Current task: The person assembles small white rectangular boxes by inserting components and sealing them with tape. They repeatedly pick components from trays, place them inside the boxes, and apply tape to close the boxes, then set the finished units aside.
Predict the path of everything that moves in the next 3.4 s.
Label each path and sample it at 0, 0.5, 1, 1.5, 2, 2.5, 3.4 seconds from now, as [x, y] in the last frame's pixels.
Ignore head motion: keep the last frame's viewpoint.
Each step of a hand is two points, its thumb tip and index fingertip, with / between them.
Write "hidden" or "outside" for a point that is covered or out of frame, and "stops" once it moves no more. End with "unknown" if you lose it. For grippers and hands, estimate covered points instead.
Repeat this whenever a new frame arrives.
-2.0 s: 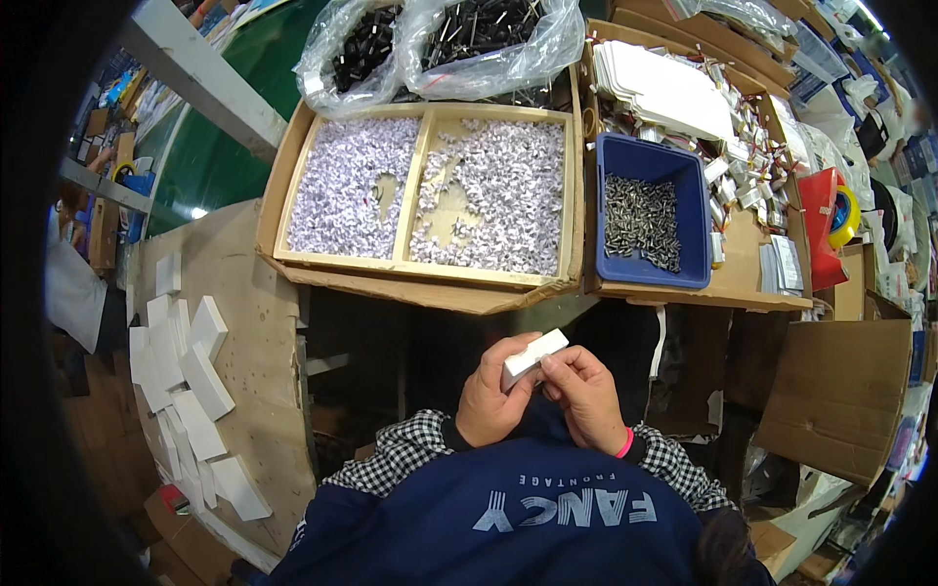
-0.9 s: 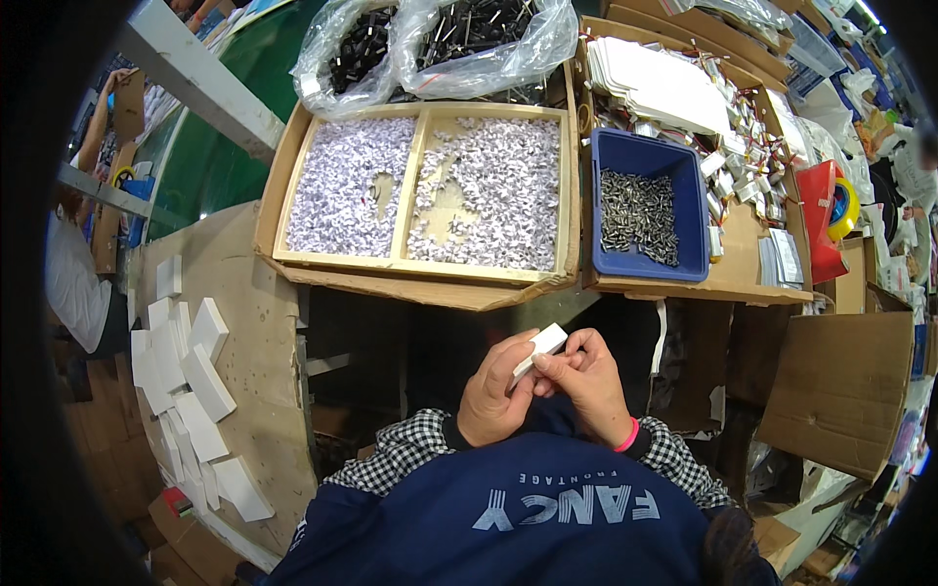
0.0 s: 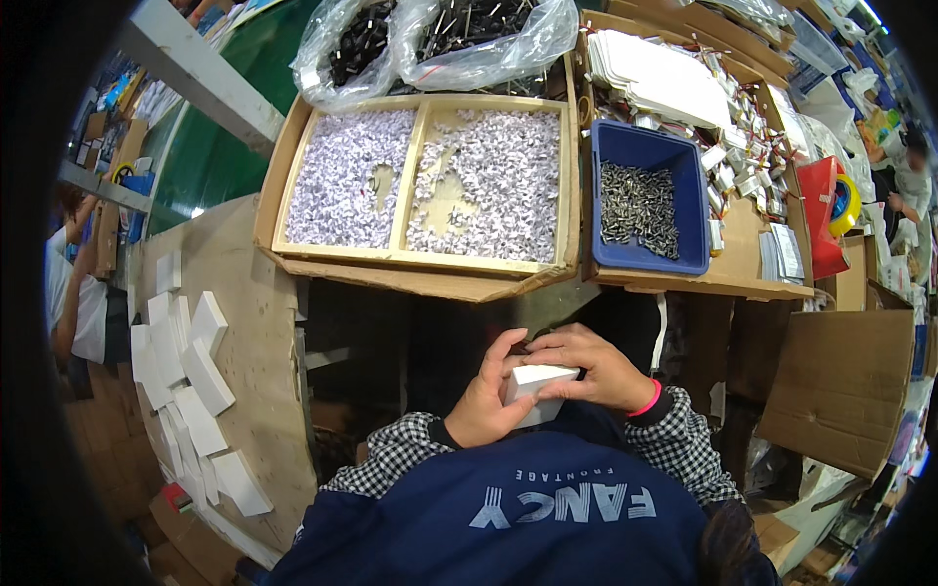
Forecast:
small white cardboard box: [539, 391] [504, 359] [182, 394] stops
small white folding box: [665, 78] [665, 78] [665, 78] [665, 78] [655, 85] [675, 119] [531, 327]
left hand: [535, 401]/[521, 329] [501, 373]/[501, 349] [221, 377]/[227, 359] [512, 354]/[524, 346] [499, 341]/[508, 332] [525, 332]/[529, 274] [538, 376]/[490, 273]
right hand: [543, 394]/[530, 358] [527, 341]/[522, 310] [496, 355]/[491, 346] [635, 263]/[620, 240] [670, 125]/[647, 59] [677, 201]/[674, 61] [568, 344]/[547, 269]

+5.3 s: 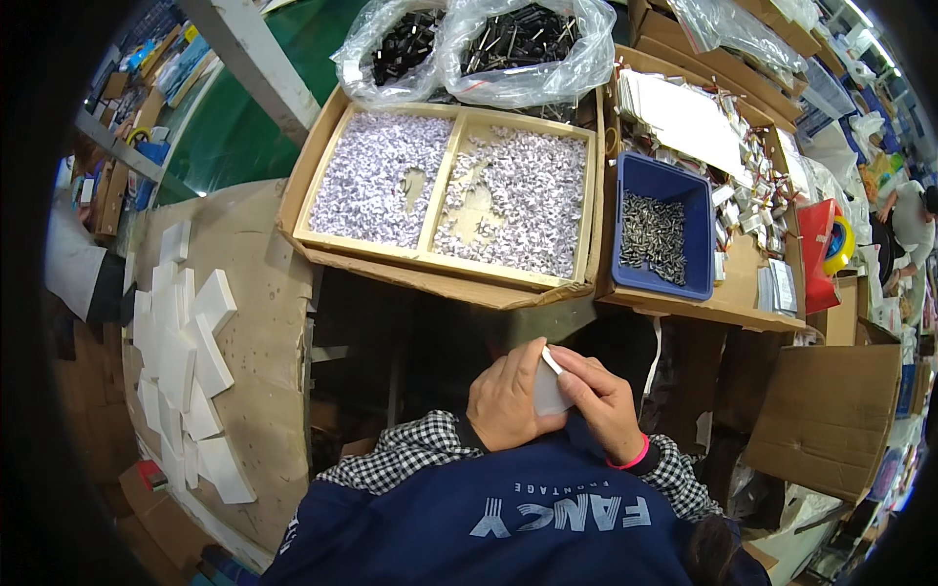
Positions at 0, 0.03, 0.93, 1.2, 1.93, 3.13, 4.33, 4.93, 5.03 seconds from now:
small white folding box: [548, 384] [548, 384] [549, 382] [545, 377] [550, 381] [545, 407] [549, 411] [570, 392] [572, 369]
left hand: [560, 409]/[544, 336] [560, 409]/[544, 336] [553, 407]/[547, 333] [560, 401]/[538, 323] [563, 404]/[551, 331] [544, 418]/[586, 402] [555, 403]/[588, 398] [550, 372]/[571, 355] [576, 409]/[548, 327]
right hand: [561, 381]/[553, 351] [561, 380]/[554, 350] [562, 367]/[558, 350] [555, 381]/[557, 349] [548, 385]/[558, 353] [568, 396]/[569, 374] [573, 403]/[572, 382] [587, 385]/[595, 348] [590, 372]/[605, 336]

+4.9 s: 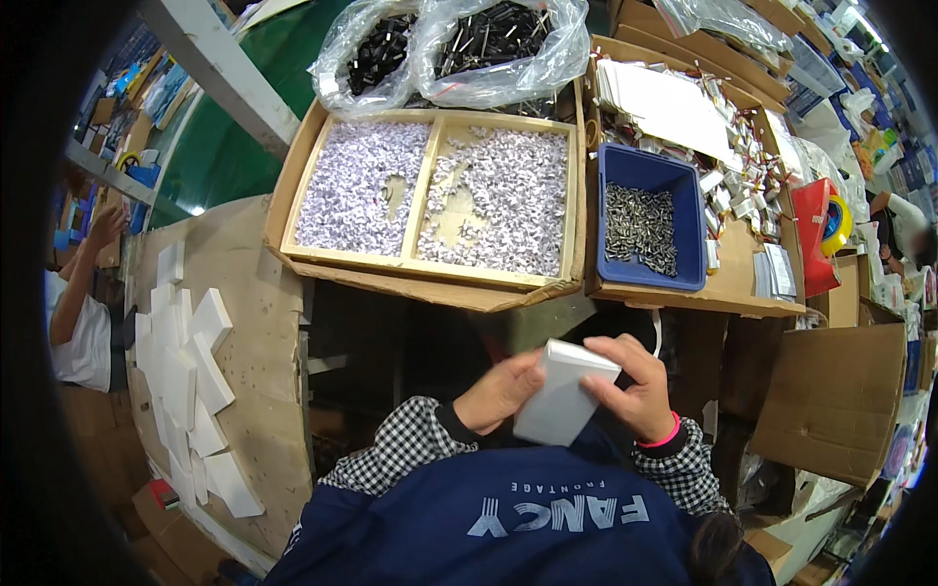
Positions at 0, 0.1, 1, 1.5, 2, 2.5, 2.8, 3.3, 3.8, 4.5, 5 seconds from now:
small white folding box: [561, 393] [563, 369] [561, 410] [562, 409] [559, 413] [555, 411] [545, 389] [540, 382] [550, 389] [548, 392] [553, 398]
left hand: [542, 373]/[566, 353] [572, 407]/[541, 326] [564, 429]/[586, 379] [564, 442]/[596, 398] [563, 442]/[592, 398] [565, 434]/[593, 387] [549, 417]/[582, 378] [539, 401]/[572, 361] [548, 419]/[556, 346] [553, 421]/[550, 352] [556, 419]/[555, 352]
right hand: [582, 383]/[588, 345] [584, 370]/[597, 332] [581, 410]/[586, 403] [593, 425]/[598, 401] [591, 430]/[581, 424] [590, 421]/[578, 411] [584, 418]/[599, 382] [585, 398]/[585, 373] [586, 386]/[582, 345] [579, 403]/[572, 356] [577, 397]/[573, 365]

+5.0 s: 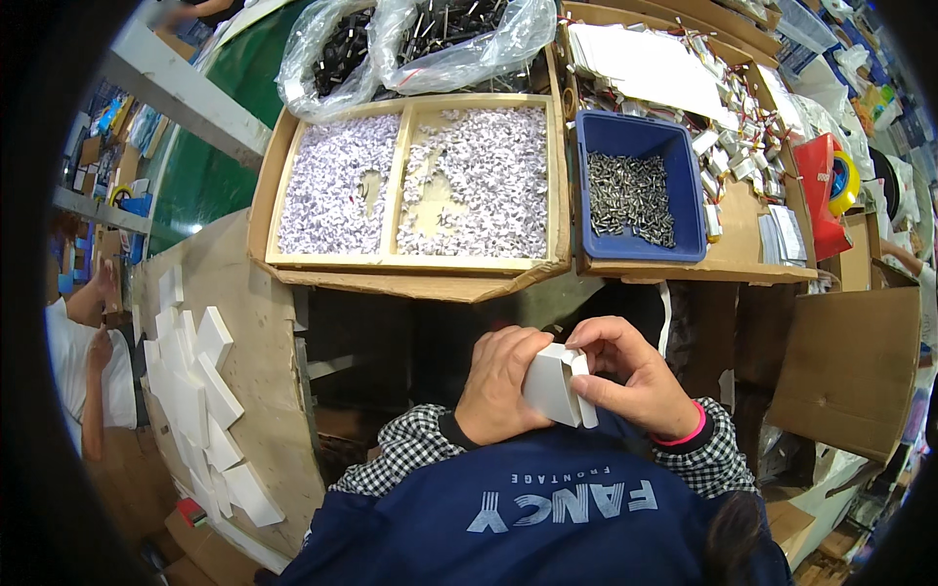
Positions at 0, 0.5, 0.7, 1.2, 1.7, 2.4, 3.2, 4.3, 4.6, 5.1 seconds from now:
small white folding box: [553, 385] [549, 374] [551, 374] [550, 365] [548, 365] [547, 358] [553, 350] [571, 379] [576, 378] [565, 363]
left hand: [561, 405]/[552, 336] [553, 393]/[544, 329] [555, 398]/[548, 328] [558, 391]/[544, 324] [555, 389]/[541, 323] [561, 388]/[536, 315] [562, 371]/[538, 305] [558, 391]/[600, 321] [560, 371]/[591, 325] [547, 362]/[560, 310]
right hand: [576, 385]/[569, 350] [574, 373]/[571, 336] [578, 369]/[574, 338] [577, 358]/[583, 320] [575, 361]/[574, 337] [552, 391]/[567, 347] [558, 371]/[568, 331] [589, 360]/[613, 321] [601, 353]/[601, 328] [789, 277]/[787, 265]

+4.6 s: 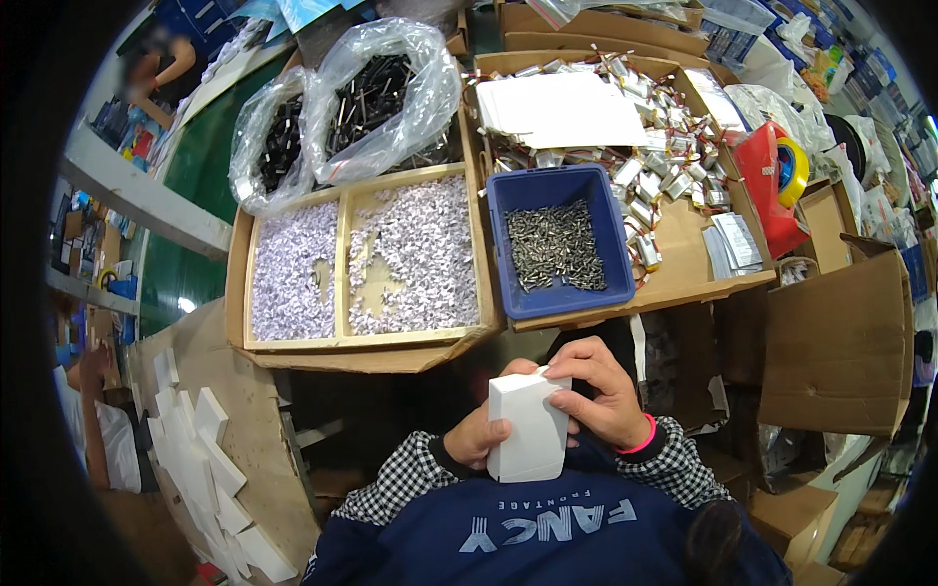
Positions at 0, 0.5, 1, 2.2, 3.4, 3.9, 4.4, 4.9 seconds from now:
small white folding box: [528, 426] [515, 413] [506, 415] [506, 426] [489, 407] [493, 414] [498, 420] [504, 438]
piece of clear tape: hidden hidden [790, 218] [779, 236] [508, 405] [502, 408] [505, 420] hidden
left hand: [506, 424]/[538, 373] [495, 416]/[505, 364] [489, 411]/[496, 368] [488, 420]/[495, 377] [508, 448]/[492, 357] [513, 456]/[503, 368] [513, 464]/[510, 372] [518, 486]/[530, 393]
right hand: [551, 399]/[546, 376] [741, 286]/[739, 273] [801, 221]/[788, 226] [784, 241]/[776, 237] [513, 401]/[509, 344] [506, 410]/[507, 357] [506, 429]/[511, 417] [505, 458]/[473, 403]

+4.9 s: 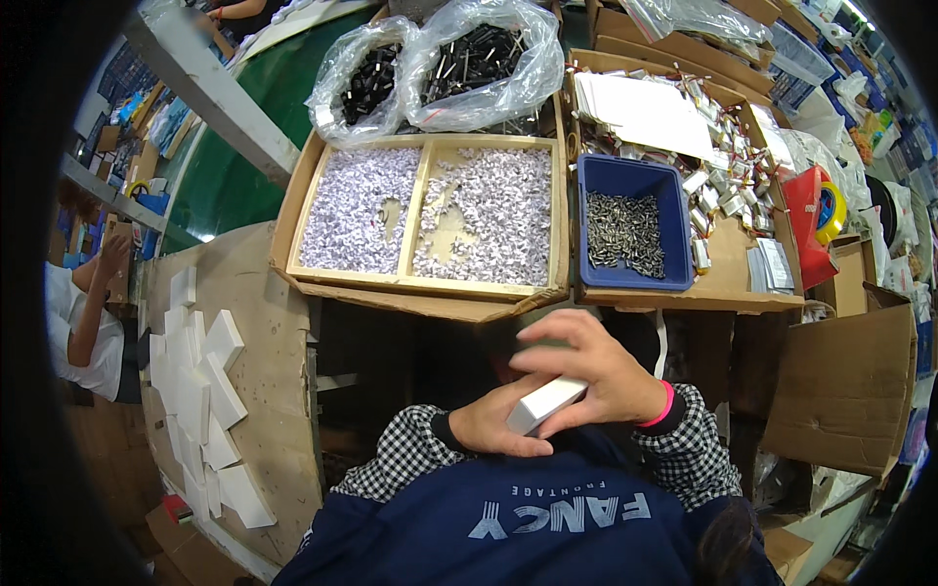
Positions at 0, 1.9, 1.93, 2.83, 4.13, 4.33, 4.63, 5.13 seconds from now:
small white folding box: [545, 406] [548, 372] [547, 373] [540, 374] [553, 343] [545, 353] [530, 357] [529, 360]
flat silver-gray packet: [772, 265] [766, 268] [766, 268] [752, 221] [775, 218] [741, 254] [582, 352] [546, 346]
left hand: [548, 457]/[575, 367] [557, 420]/[535, 331] [557, 421]/[535, 332] [551, 426]/[528, 334] [559, 392]/[520, 308] [546, 395]/[517, 321] [526, 389]/[504, 321] [524, 394]/[507, 326]
right hand: [543, 426]/[524, 364] [773, 261]/[764, 252] [772, 264]/[766, 254] [746, 226]/[755, 211] [771, 235]/[767, 201] [752, 283]/[749, 243] [599, 366]/[584, 326] [562, 358]/[555, 319]

